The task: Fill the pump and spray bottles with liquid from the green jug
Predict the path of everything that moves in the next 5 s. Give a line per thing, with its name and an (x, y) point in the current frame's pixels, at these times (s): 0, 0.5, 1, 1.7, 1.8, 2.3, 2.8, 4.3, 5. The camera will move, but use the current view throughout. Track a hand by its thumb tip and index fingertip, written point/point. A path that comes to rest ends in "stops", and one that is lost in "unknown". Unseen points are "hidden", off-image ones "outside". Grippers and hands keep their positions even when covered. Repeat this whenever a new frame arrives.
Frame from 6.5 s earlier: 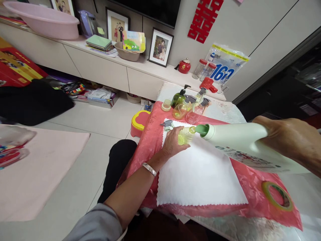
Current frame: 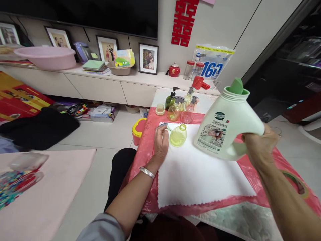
pale green detergent jug: (230, 129) (224, 132) (222, 131) (221, 132) stops
grey trigger spray head with tube: (165, 126) (163, 127) (163, 127) (162, 125) (160, 124) (149, 116) (167, 90) (183, 117) (182, 120)
left hand: (166, 131)/(167, 127) (163, 132)/(158, 127) (166, 130)/(159, 127) (162, 127)/(159, 130) unknown

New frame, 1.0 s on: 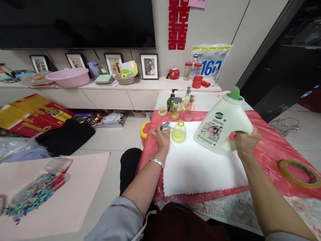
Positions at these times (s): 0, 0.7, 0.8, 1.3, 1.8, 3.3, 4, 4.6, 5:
grey trigger spray head with tube: (166, 127) (165, 125) (163, 124) (151, 117) (161, 92) (181, 115) (180, 117) stops
right hand: (236, 129)/(238, 128) (236, 131)/(237, 130) (236, 131)/(238, 130) (236, 132)/(238, 129) (236, 132)/(237, 129) (236, 132)/(237, 130) (234, 131)/(237, 129) (192, 130)/(187, 125) (181, 124)/(178, 120)

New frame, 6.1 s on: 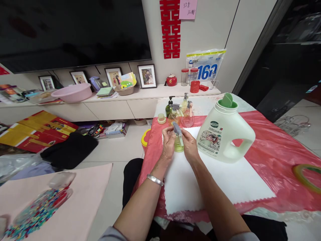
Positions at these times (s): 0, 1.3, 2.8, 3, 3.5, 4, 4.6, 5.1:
left hand: (174, 131)/(172, 130) (174, 132)/(173, 130) (174, 132)/(173, 130) (174, 132)/(171, 130) (174, 131)/(171, 129) (184, 147)/(174, 134) (185, 148)/(174, 133) (186, 151)/(175, 132)

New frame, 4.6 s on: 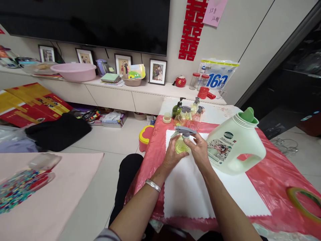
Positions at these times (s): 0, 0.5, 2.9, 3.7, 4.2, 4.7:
yellow translucent spray bottle: (182, 145) (183, 145) (250, 134) (254, 135) stops
grey trigger spray head with tube: (185, 131) (191, 132) (265, 121) (269, 122) stops
left hand: (190, 153)/(180, 135) (189, 156)/(181, 134) (184, 154)/(188, 151) (175, 142)/(172, 139) (178, 120)/(179, 112) (182, 114)/(186, 114)
right hand: (185, 138)/(186, 133) (186, 137)/(188, 134) (263, 127)/(263, 128) (261, 172)/(259, 171) (258, 174)/(257, 172) (256, 173)/(254, 171)

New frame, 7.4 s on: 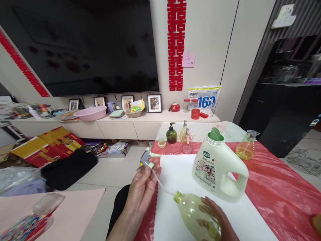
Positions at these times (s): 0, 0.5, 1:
grey trigger spray head with tube: (146, 161) (172, 154) (177, 154)
left hand: (153, 165)/(151, 164) (174, 156)/(172, 156) (180, 170)/(178, 167)

